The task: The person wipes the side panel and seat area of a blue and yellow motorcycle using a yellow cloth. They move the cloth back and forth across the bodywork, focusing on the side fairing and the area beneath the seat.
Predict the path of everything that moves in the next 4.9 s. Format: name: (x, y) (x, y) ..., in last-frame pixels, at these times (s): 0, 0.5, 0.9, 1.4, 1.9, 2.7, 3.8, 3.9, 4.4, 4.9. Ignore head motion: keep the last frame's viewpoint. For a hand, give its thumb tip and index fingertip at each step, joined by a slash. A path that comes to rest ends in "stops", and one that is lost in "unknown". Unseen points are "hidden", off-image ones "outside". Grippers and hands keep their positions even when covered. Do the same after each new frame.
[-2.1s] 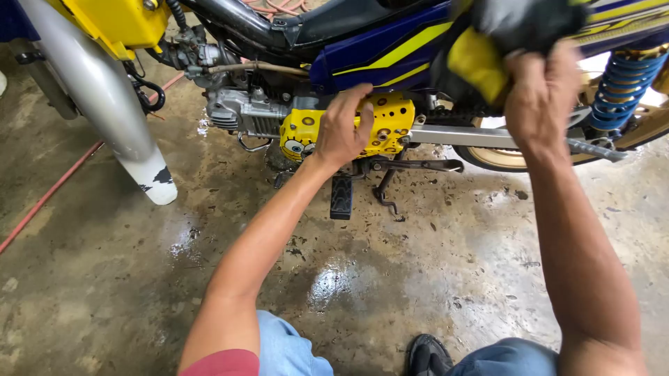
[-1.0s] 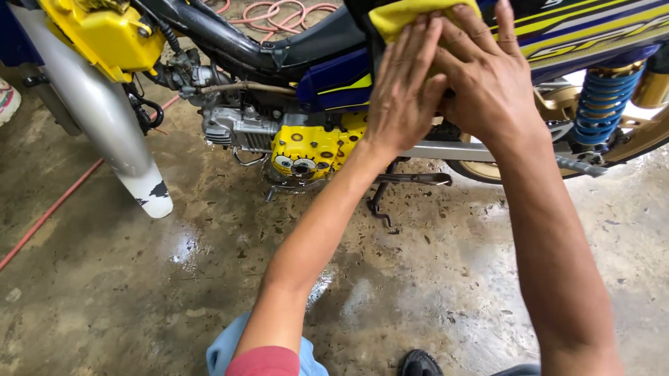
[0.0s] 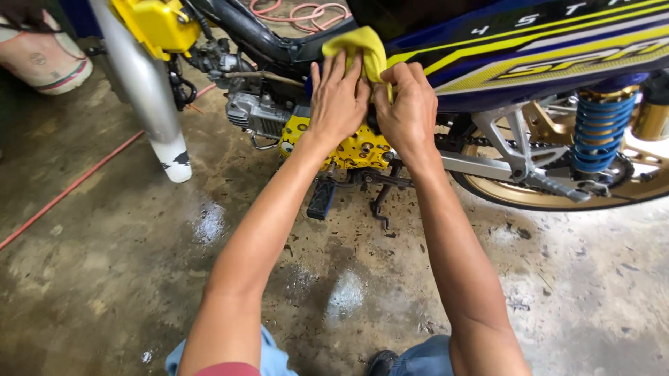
yellow and grey cloth: (358, 57) (412, 55) (389, 53) (329, 69) (439, 26) (329, 71) (373, 69) (354, 74) (358, 76) (508, 41)
left hand: (364, 81)/(357, 50) (450, 81)/(420, 33) (421, 75)/(401, 43) (344, 87)/(334, 52) (474, 70)/(461, 11) (353, 89)/(333, 57) (366, 111)/(352, 84) (349, 121)/(335, 80) (358, 124)/(331, 79) (497, 108)/(483, 36)
right hand: (383, 85)/(387, 80) (460, 42)/(464, 35) (362, 96)/(364, 71) (317, 105)/(328, 65) (445, 58)/(474, 1) (314, 111)/(324, 69) (348, 96)/(343, 62) (336, 103)/(327, 69) (353, 109)/(330, 72) (476, 43)/(491, 11)

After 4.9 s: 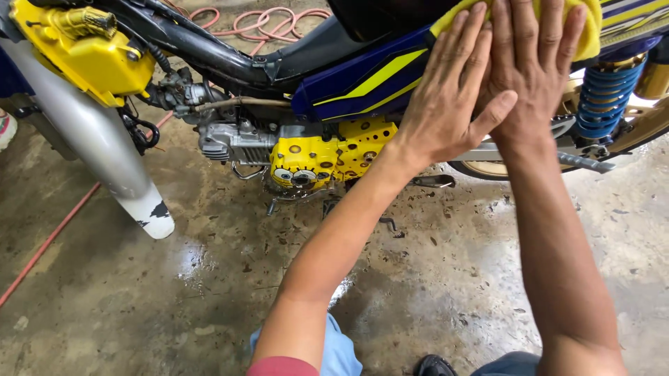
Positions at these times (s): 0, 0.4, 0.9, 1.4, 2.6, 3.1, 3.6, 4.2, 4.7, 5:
yellow and grey cloth: (514, 26) (403, 57) (293, 60) (297, 61) (557, 22) (437, 52) (524, 23) (478, 21) (417, 68) (390, 89)
left hand: (509, 98)/(488, 24) (389, 116)/(371, 68) (265, 87)/(261, 67) (276, 81)/(275, 81) (360, 87)/(327, 43) (333, 83)/(324, 46) (334, 82)/(322, 47) stops
right hand: (474, 31)/outside (370, 81)/(366, 50) (268, 80)/(272, 54) (276, 88)/(274, 58) outside (393, 73)/(399, 29) outside (417, 24)/outside unknown

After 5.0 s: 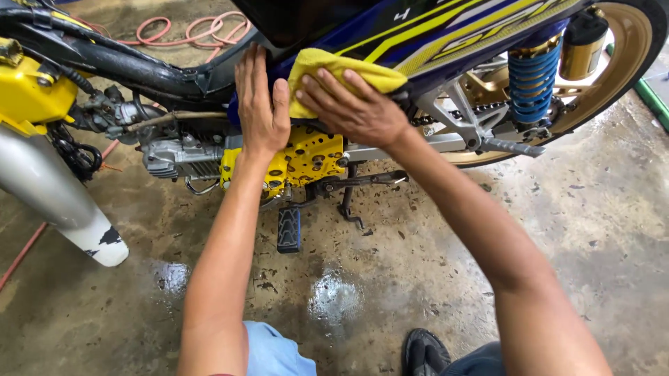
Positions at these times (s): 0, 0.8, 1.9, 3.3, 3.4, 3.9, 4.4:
yellow and grey cloth: (343, 84) (424, 48) (534, 18) (508, 29) (468, 38) (317, 71) (392, 25)
left hand: (279, 83)/(263, 49) (280, 81)/(260, 45) (282, 80)/(262, 45) (284, 82)/(261, 47) (284, 82)/(261, 47) (268, 81)/(260, 48) (296, 81)/(283, 45)
right hand: (330, 94)/(297, 96) (414, 85)/(361, 58) (495, 40)/outside (452, 45)/(483, 5) (420, 62)/(451, 16) (305, 103)/(274, 78) (346, 38)/outside

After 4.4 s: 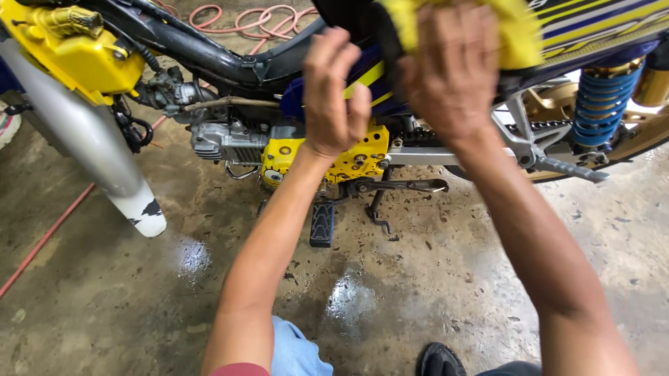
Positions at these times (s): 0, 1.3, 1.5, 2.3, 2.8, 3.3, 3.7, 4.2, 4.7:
yellow and grey cloth: (460, 37) (335, 58) (385, 42) (300, 75) (385, 46) (308, 55) (322, 56) (433, 39) (520, 25)
left hand: (360, 80)/(354, 46) (353, 70)/(318, 38) (419, 68)/(368, 28) (328, 89)/(291, 59) (425, 54)/(366, 29) (328, 61)/(302, 38) (342, 63)/(315, 33) (475, 65)/(438, 20) (554, 40)/outside
right hand: (410, 46)/(424, 4) (387, 104)/(376, 73) (435, 77)/(432, 66) (365, 138)/(353, 103) (437, 72)/(433, 63) (368, 120)/(351, 86) (410, 129)/(399, 99) (486, 81)/(489, 46) (561, 59)/(608, 23)

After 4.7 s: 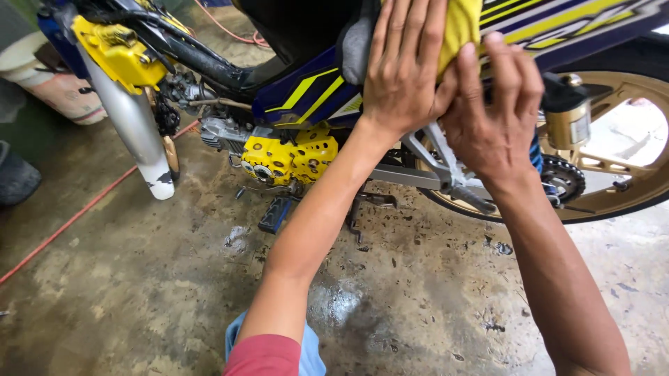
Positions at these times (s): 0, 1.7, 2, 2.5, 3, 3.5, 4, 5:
yellow and grey cloth: (418, 37) hidden (404, 37) (289, 62) (349, 42) outside outside outside
right hand: (452, 73)/(463, 42) (541, 77)/(567, 50) (448, 103)/(434, 63) (444, 96)/(427, 80) (447, 97)/(437, 75) (549, 86)/(553, 43) (485, 88)/(509, 37) outside

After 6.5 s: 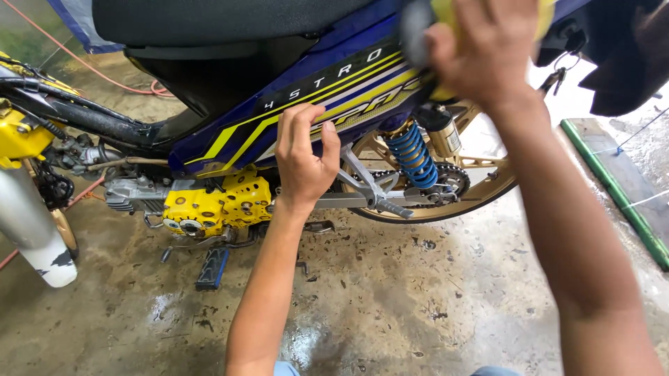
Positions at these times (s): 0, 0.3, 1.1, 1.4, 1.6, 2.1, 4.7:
yellow and grey cloth: hidden (460, 40) (395, 51) (375, 54) (359, 57) (503, 35) hidden
left hand: (329, 122)/(324, 108) (327, 123)/(321, 109) (289, 123)/(262, 88) (292, 124)/(266, 89) (295, 123)/(269, 89) (295, 121)/(268, 88) (319, 120)/(291, 86)

